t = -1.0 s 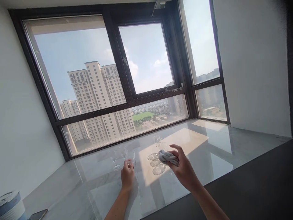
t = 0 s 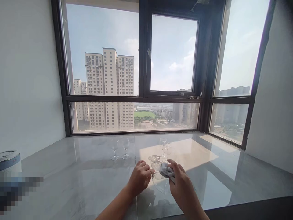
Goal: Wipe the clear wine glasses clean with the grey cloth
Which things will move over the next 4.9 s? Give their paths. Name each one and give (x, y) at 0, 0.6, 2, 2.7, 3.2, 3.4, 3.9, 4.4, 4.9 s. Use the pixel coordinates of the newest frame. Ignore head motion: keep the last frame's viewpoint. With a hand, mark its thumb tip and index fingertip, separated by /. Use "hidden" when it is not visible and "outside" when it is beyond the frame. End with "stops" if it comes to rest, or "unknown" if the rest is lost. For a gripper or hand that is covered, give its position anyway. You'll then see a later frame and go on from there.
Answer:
grey cloth: (167, 170) (171, 171) (173, 170) (164, 176) (161, 179) (163, 176) (171, 170) (170, 176) (179, 170)
clear wine glass: (157, 171) (155, 168) (157, 150) (156, 145) stops
clear wine glass: (126, 147) (126, 147) (126, 147) (126, 147) (130, 147) (147, 157) (157, 161) (156, 160) (153, 154)
left hand: (150, 172)/(154, 173) (150, 173)/(154, 167) (158, 157)/(157, 159) (126, 149)/(123, 148) (130, 153)/(130, 152) (144, 157)/(145, 159) (153, 166)/(156, 167) (158, 168)/(160, 172) (158, 162)/(157, 167)
right hand: (174, 178)/(166, 161) (168, 171)/(173, 159) (173, 173)/(174, 159) (168, 181)/(165, 164) (166, 184)/(162, 166) (167, 181)/(163, 167) (173, 174)/(172, 164) (169, 178)/(173, 162) (177, 172)/(182, 160)

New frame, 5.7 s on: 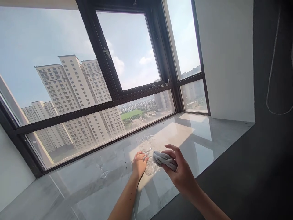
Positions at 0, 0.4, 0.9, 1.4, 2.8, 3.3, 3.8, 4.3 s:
grey cloth: (164, 160) (167, 159) (170, 158) (170, 157) (179, 154) (182, 157) (183, 157) (191, 155)
clear wine glass: (101, 166) (101, 166) (101, 165) (121, 157) (148, 164) (144, 158) stops
left hand: (146, 159)/(147, 157) (130, 156)/(132, 155) (107, 166)/(96, 166) (121, 162)/(122, 159) (153, 174)/(152, 177) (151, 164)/(147, 164) (125, 167)/(127, 169) (107, 189)/(106, 194)
right hand: (163, 162)/(164, 148) (164, 161)/(167, 147) (167, 159)/(171, 145) (168, 159)/(170, 145) (176, 154)/(181, 145) (178, 156)/(184, 149) (180, 156)/(185, 149) (191, 158)/(192, 149)

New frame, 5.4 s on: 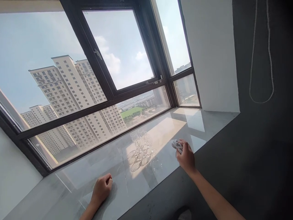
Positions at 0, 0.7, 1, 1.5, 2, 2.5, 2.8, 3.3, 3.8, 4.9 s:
clear wine glass: (139, 147) (139, 147) (139, 147) (139, 147) (139, 147) (139, 147) (137, 148) (123, 162) (105, 160) (102, 158)
clear wine glass: (139, 154) (139, 154) (139, 154) (139, 154) (139, 154) (139, 154) (136, 153) (121, 163) (103, 164) (105, 165)
left hand: (111, 180)/(110, 184) (126, 165)/(131, 163) (132, 156)/(137, 155) (131, 158)/(136, 157) (137, 160)/(143, 154) (138, 160)/(143, 154) (145, 158)/(145, 155) (127, 166)/(128, 169) (108, 165)/(106, 167) (112, 175)/(112, 168)

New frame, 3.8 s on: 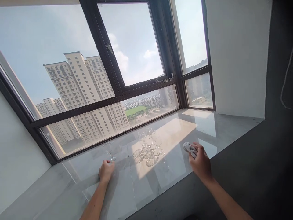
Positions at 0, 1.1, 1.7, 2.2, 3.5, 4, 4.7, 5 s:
clear wine glass: (157, 150) (157, 150) (157, 150) (152, 155) (105, 174) stops
clear wine glass: (153, 142) (153, 142) (153, 142) (153, 142) (152, 142) (138, 154) (121, 150) (121, 149)
left hand: (114, 160)/(111, 162) (117, 170)/(117, 163) (143, 172)/(146, 166) (161, 175)/(161, 163) (163, 155)/(158, 146) (151, 170)/(148, 159) (129, 161)/(127, 156) (128, 160)/(125, 156)

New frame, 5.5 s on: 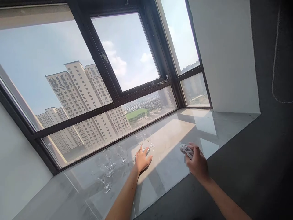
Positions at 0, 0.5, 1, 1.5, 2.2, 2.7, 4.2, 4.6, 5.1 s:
grey cloth: (187, 150) (186, 150) (186, 151) (187, 151) (187, 150) (187, 151) (186, 152) (185, 152) (180, 153)
clear wine glass: (141, 142) (138, 147) (124, 160) (124, 160) (121, 165) (121, 165) (121, 165) (120, 169) (149, 153)
clear wine glass: (148, 139) (148, 139) (148, 139) (148, 139) (149, 139) (147, 147) (114, 170) (121, 164) (121, 164)
left hand: (151, 157)/(148, 148) (149, 159)/(148, 153) (135, 172)/(131, 165) (131, 170)/(125, 165) (160, 152)/(155, 145) (160, 159)/(156, 153) (121, 181)/(113, 174) (125, 174)/(127, 172) (153, 157)/(154, 157)
right hand: (187, 153)/(188, 144) (187, 153)/(188, 144) (187, 154)/(188, 144) (188, 153)/(188, 144) (187, 153)/(187, 144) (187, 153)/(188, 144) (187, 154)/(187, 145) (186, 154)/(187, 144) (181, 155)/(185, 142)

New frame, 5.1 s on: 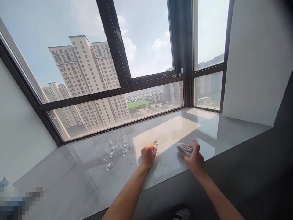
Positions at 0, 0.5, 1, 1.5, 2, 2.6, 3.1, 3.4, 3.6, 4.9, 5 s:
grey cloth: (185, 149) (170, 153) (181, 148) (182, 145) (181, 147) (172, 153) (174, 152) (180, 146) (183, 145) (179, 148) (178, 149)
clear wine glass: (155, 143) (161, 150) (166, 145) (168, 146) (168, 147) (153, 141) (158, 142) (155, 140) (156, 138) (158, 133) (158, 133)
left hand: (156, 147)/(157, 148) (155, 151)/(160, 151) (159, 149)/(162, 149) (158, 149)/(161, 147) (161, 151)/(162, 151) (158, 146)/(158, 146) (158, 145)/(158, 147) (159, 145)/(158, 146) (162, 143)/(159, 144) (128, 146)/(119, 144) (128, 146)/(120, 143)
right hand: (184, 150)/(191, 140) (173, 157)/(172, 143) (179, 147)/(185, 138) (184, 145)/(186, 137) (181, 149)/(183, 138) (170, 155)/(172, 145) (171, 154)/(176, 142) (183, 146)/(183, 140) (187, 145)/(184, 140) (180, 148)/(182, 140) (179, 148)/(181, 140)

